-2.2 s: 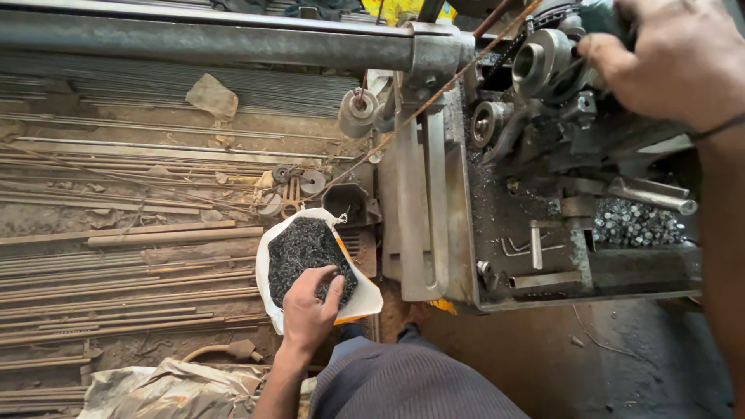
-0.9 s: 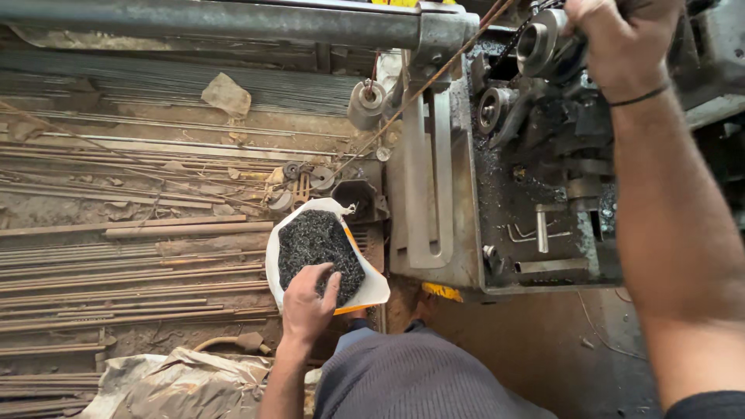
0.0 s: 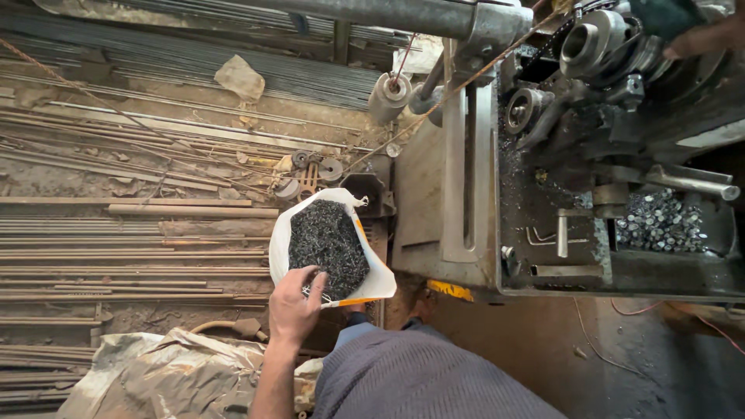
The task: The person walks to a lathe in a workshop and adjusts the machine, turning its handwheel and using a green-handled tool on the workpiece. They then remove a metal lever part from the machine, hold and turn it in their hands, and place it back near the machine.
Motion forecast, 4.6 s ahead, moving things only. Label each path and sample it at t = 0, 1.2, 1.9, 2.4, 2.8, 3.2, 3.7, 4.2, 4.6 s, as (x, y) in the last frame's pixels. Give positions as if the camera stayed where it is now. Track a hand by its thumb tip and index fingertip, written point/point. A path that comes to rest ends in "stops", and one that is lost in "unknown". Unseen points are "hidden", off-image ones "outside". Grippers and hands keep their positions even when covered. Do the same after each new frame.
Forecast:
green T-handle hex key: (663, 15) (708, 34) (705, 321) (690, 325) (681, 329) (670, 334) (633, 326) (678, 190) (660, 106)
short dark metal sleeve: (311, 280) hidden hidden hidden (510, 40) (522, 35) (517, 34) (519, 38) (520, 42)
left hand: (323, 275)/(315, 268) (500, 157)/(514, 117) (556, 76)/(522, 41) (578, 16)/(539, 19) (536, 27)/(488, 1) outside/(518, 18) outside/(503, 18) (544, 26)/outside (547, 8)/(504, 23)
right hand: (634, 37)/(644, 30) (682, 24)/(669, 6) (691, 301)/(699, 287) (675, 306)/(684, 296) (666, 309)/(677, 300) (656, 317)/(669, 308) (615, 313)/(628, 302) (652, 185)/(655, 174) (633, 100)/(635, 101)

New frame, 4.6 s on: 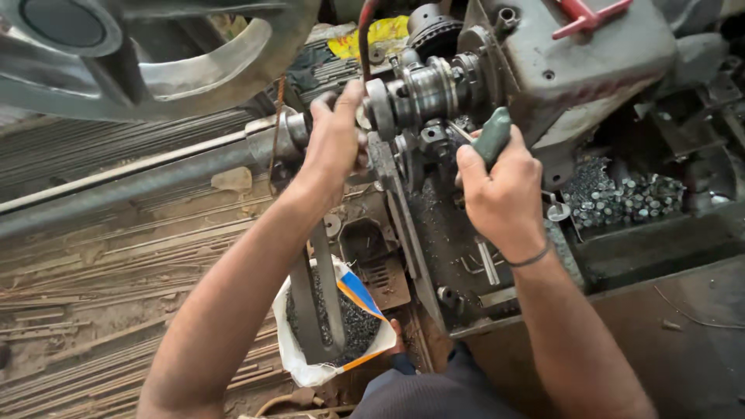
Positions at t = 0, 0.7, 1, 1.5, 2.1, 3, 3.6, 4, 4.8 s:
green T-handle hex key: (491, 137) (463, 154) (484, 144) (480, 135) (418, 21) (430, 28) (534, 198) (537, 214) (541, 236)
short dark metal sleeve: (361, 116) (357, 121) (335, 135) (336, 125) (337, 114) (352, 132) (347, 132) (341, 130) (342, 137)
left hand: (356, 90)/(347, 101) (347, 89)/(370, 120) (363, 129)/(343, 110) (374, 101)/(356, 83) (349, 105)/(344, 105) (337, 127)/(355, 147) (365, 147)/(371, 144) (340, 123)/(349, 130) (354, 154)/(343, 143)
right hand: (460, 143)/(469, 138) (448, 154)/(456, 149) (455, 148)/(470, 142) (453, 129)/(472, 122) (409, 34)/(444, 38) (409, 56)/(436, 56) (507, 142)/(517, 132) (494, 165)/(501, 150) (513, 220)/(529, 189)

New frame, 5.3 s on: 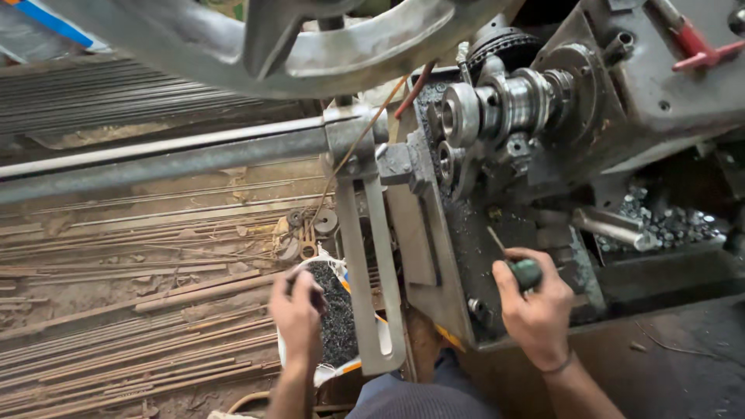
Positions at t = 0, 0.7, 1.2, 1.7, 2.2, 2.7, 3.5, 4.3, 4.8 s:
green T-handle hex key: (523, 272) (484, 285) stops
short dark metal sleeve: (310, 291) (231, 266) (215, 123) (230, 105) (235, 108) (235, 113) stops
metal crank with silver handle: (530, 274) (530, 274) (514, 283) (626, 257) (558, 271) (527, 291) stops
left hand: (307, 274)/(309, 269) (247, 252)/(238, 242) (229, 113)/(210, 91) (247, 94)/(224, 95) (247, 95)/(228, 99) (243, 97)/(225, 111) (245, 102)/(227, 118) (241, 101)/(227, 114) (249, 96)/(229, 114)
right hand: (500, 265)/(511, 254) (498, 291)/(510, 278) (508, 285)/(515, 276) (641, 257)/(640, 255) (560, 260)/(576, 258) (445, 181)/(477, 173) (452, 190)/(479, 182) (499, 156)/(519, 152) (507, 154)/(523, 149)

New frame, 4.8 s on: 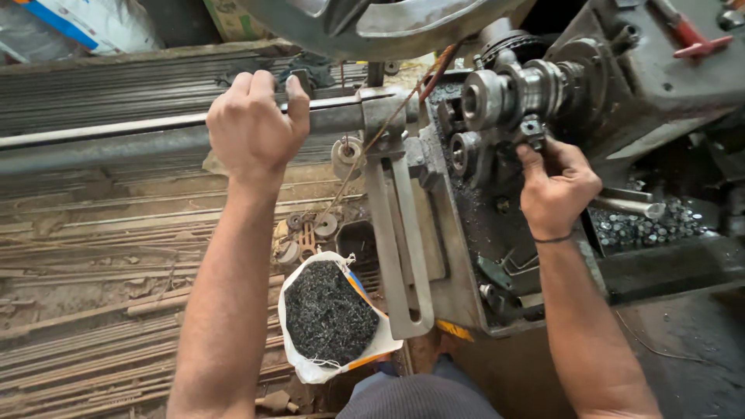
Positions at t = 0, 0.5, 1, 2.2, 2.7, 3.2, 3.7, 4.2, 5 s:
green T-handle hex key: (494, 272) (494, 272) (494, 272) (495, 268) (492, 248) (550, 201) (563, 201) (541, 168) (493, 190)
left hand: (292, 78)/(272, 95) (293, 75)/(271, 92) (288, 82)/(271, 94) (278, 85)/(272, 86) (277, 85)/(268, 88) (281, 83)/(270, 91) stops
right hand: (523, 142)/(538, 138) (523, 139)/(537, 132) (494, 196)/(512, 176) (498, 267)/(508, 248) (493, 255)/(501, 246) (546, 204)/(572, 181) (555, 191)/(581, 170) (535, 175)/(557, 154) (477, 183)/(492, 182)

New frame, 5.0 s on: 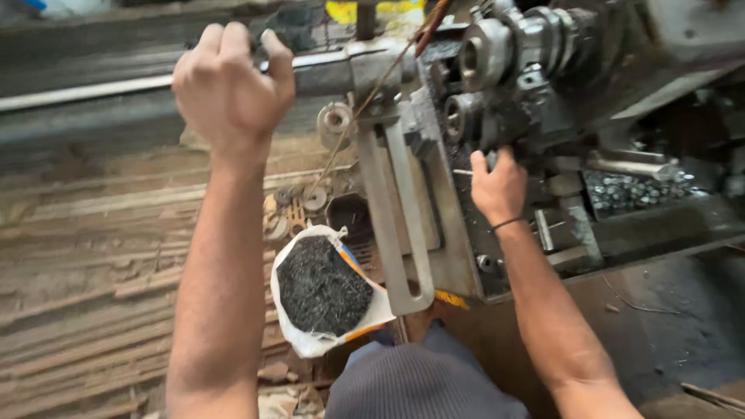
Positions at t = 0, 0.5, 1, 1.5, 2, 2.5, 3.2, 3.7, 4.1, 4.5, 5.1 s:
green T-handle hex key: (491, 159) (490, 158) (708, 21) (649, 2) (541, 190) (629, 171) (595, 131) (528, 135) (527, 115) (503, 132) (510, 119)
right hand: (475, 152)/(491, 151) (474, 150)/(493, 157) outside/(695, 4) outside (568, 145)/(566, 152) (681, 141)/(635, 146) (635, 107)/(618, 108) (530, 133)/(553, 121) (518, 111)/(551, 95) (512, 130)/(538, 122) (517, 125)/(546, 117)

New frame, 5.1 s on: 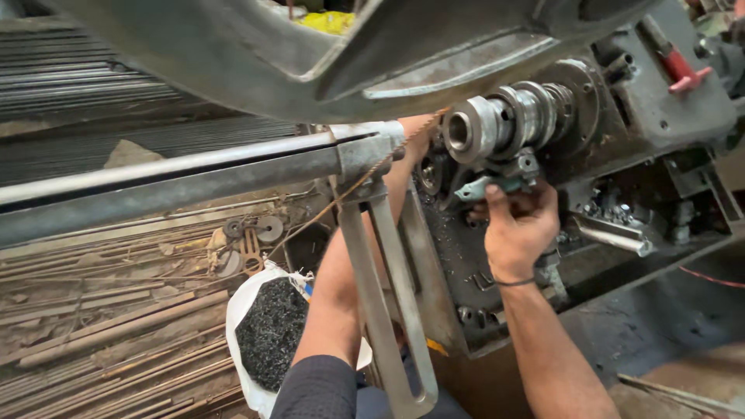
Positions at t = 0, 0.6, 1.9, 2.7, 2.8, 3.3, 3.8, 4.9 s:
green T-handle hex key: (489, 186) (503, 258) (532, 339) (488, 283) (491, 290) (536, 324) (546, 294) (590, 160)
left hand: (463, 83)/(459, 82) (470, 69)/(465, 68) (392, 212)/(386, 205) (328, 323)/(322, 314) (366, 304)/(359, 291) (455, 202)/(436, 194) (441, 197)/(424, 196) (446, 200)/(428, 194)
right hand: (495, 189)/(519, 181) (510, 264)/(539, 245) (536, 344)/(557, 330) (496, 287)/(502, 271) (497, 292)/(504, 276) (544, 325)/(554, 311) (551, 299)/(562, 280) (594, 153)/(597, 108)

